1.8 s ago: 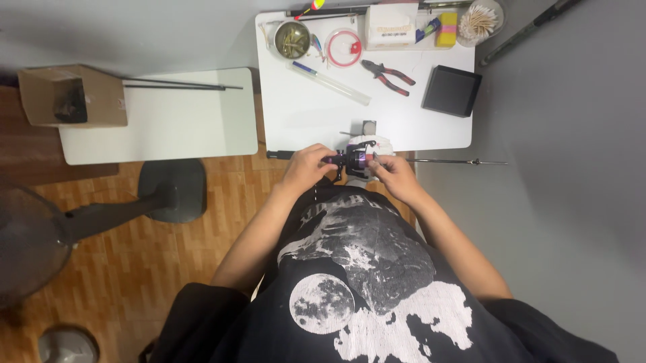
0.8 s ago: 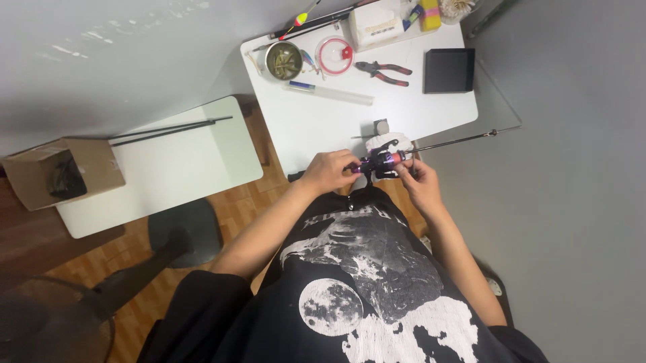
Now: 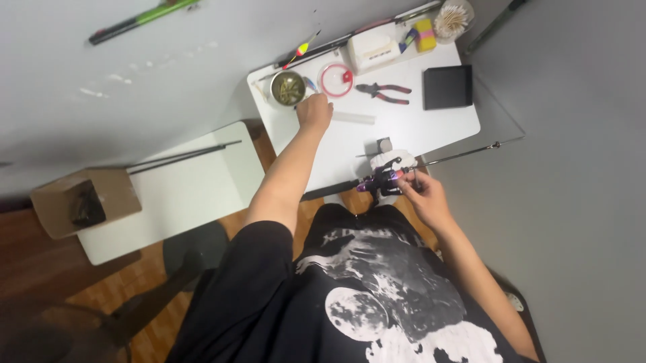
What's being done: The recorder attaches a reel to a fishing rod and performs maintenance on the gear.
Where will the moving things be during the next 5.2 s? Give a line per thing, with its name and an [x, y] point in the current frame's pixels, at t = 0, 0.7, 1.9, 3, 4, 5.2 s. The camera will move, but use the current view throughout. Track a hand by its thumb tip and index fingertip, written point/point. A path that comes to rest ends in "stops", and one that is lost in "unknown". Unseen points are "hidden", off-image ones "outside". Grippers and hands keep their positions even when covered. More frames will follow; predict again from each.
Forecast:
small blue fishing lure: [310, 85] [300, 79] [317, 98] [308, 94] stops
left hand: [332, 104]/[325, 106] [318, 97]/[314, 97] [309, 111]/[309, 109] [320, 116]/[322, 119] [257, 98]/[252, 96] [354, 199]/[353, 190]

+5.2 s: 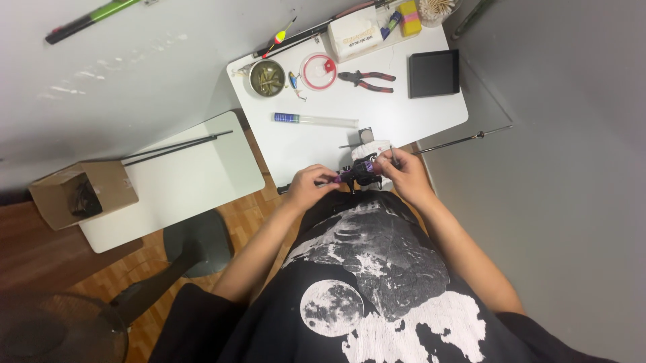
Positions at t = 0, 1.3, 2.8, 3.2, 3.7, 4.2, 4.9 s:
yellow-handled screwdriver: hidden hidden [436, 69] [423, 62] [427, 57] [404, 95] [395, 108]
left hand: [339, 185]/[338, 177] [368, 170]/[372, 156] [328, 169]/[332, 158] [313, 183]/[317, 172] [313, 182]/[318, 171] [338, 183]/[334, 168] [342, 199]/[338, 177]
right hand: [382, 159]/[377, 163] [380, 170]/[376, 163] [428, 70]/[431, 63] [420, 67]/[421, 63] [423, 68]/[424, 61] [412, 100]/[404, 86] [397, 114]/[397, 102]

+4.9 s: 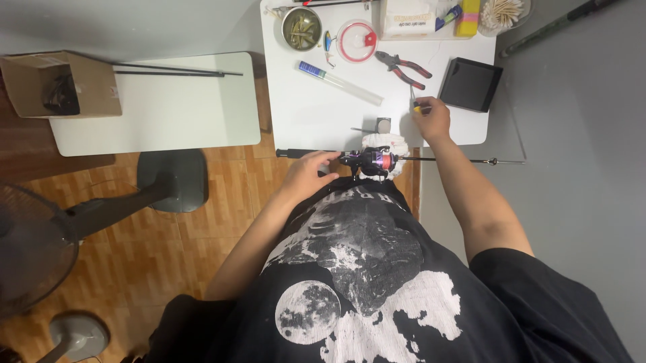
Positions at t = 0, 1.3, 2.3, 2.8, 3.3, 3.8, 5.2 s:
black and purple spinning reel: [371, 161] [390, 159] [389, 158] stops
left hand: [337, 176]/[340, 153] [363, 160]/[363, 143] [371, 150]/[376, 145] [370, 149]/[372, 144] [368, 145]/[377, 137] [364, 146]/[372, 143] [368, 146]/[371, 143]
right hand: [414, 113]/[418, 100] [409, 155]/[406, 145] [409, 163]/[403, 156] [371, 180]/[363, 180] [370, 167]/[359, 170] stops

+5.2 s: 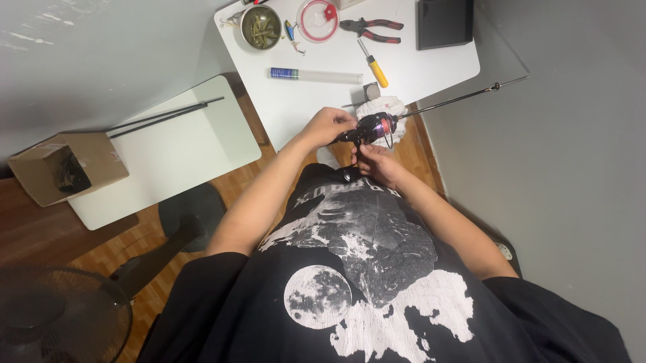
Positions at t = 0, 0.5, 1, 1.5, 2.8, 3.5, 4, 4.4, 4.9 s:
left hand: [354, 126]/[356, 122] [354, 123]/[357, 116] [353, 122]/[357, 116] [346, 114]/[357, 110] [344, 128]/[357, 113] [356, 122]/[350, 125] stops

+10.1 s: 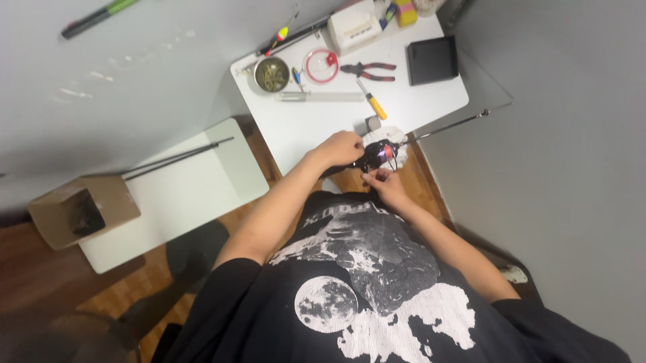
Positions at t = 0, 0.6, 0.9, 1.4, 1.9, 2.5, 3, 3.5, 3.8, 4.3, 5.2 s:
left hand: [359, 150]/[358, 150] [364, 155]/[358, 157] [365, 152]/[358, 158] [362, 158]/[364, 154] [363, 157]/[357, 158] [359, 157]/[356, 159] [360, 163]/[359, 163] [360, 160]/[363, 154] [357, 164]/[362, 155] [362, 161]/[357, 163] [364, 159]/[358, 171]

